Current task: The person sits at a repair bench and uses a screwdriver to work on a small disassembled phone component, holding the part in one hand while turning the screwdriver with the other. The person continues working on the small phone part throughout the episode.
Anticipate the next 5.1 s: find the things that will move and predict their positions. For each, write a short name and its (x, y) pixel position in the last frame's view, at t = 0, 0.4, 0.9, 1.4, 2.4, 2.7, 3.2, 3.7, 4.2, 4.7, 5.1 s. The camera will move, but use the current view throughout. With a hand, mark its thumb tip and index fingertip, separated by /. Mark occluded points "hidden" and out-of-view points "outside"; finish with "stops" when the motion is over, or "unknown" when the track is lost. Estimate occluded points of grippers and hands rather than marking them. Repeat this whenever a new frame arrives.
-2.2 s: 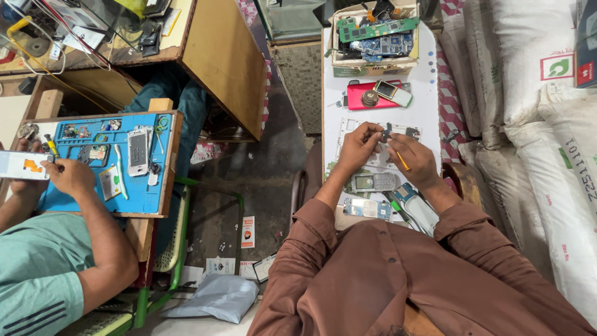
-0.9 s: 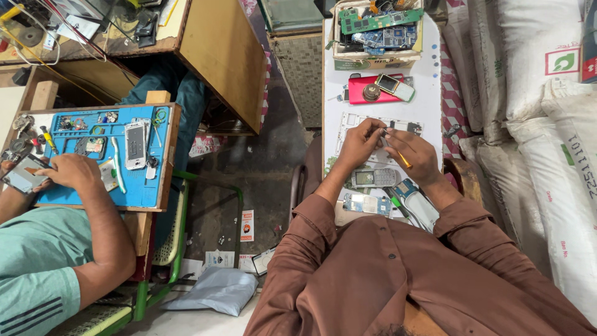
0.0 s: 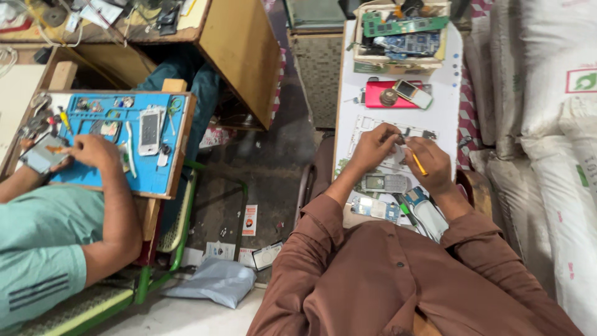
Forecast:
yellow screwdriver: (416, 160) (412, 163) (415, 140) (411, 134) (408, 136) (405, 131) (404, 125) stops
small black phone component: (400, 139) (400, 140) (403, 119) (399, 114) (397, 115) (395, 113) stops
left hand: (397, 137)/(397, 133) (396, 137)/(397, 133) (398, 116)/(400, 112) (396, 112)/(397, 108) (392, 112)/(394, 107) (391, 109)/(393, 105) (388, 107)/(389, 103) stops
right hand: (407, 149)/(407, 141) (404, 151)/(405, 144) (405, 127)/(405, 121) (403, 123)/(402, 115) (397, 124)/(396, 116) (394, 121)/(394, 113) (393, 117)/(394, 106) stops

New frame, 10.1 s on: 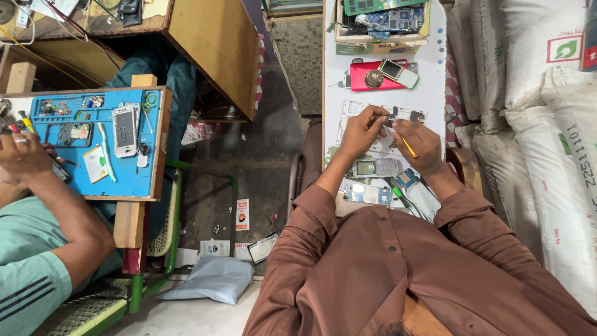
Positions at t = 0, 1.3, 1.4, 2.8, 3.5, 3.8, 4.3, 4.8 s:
yellow screwdriver: (406, 143) (399, 126) stops
small black phone component: (390, 120) (384, 106) stops
left hand: (384, 119)/(386, 115) (378, 104)/(380, 100) stops
right hand: (395, 133)/(395, 125) (388, 115)/(388, 107) (388, 115)/(389, 105) (384, 117)/(385, 107) (385, 117)/(386, 108) stops

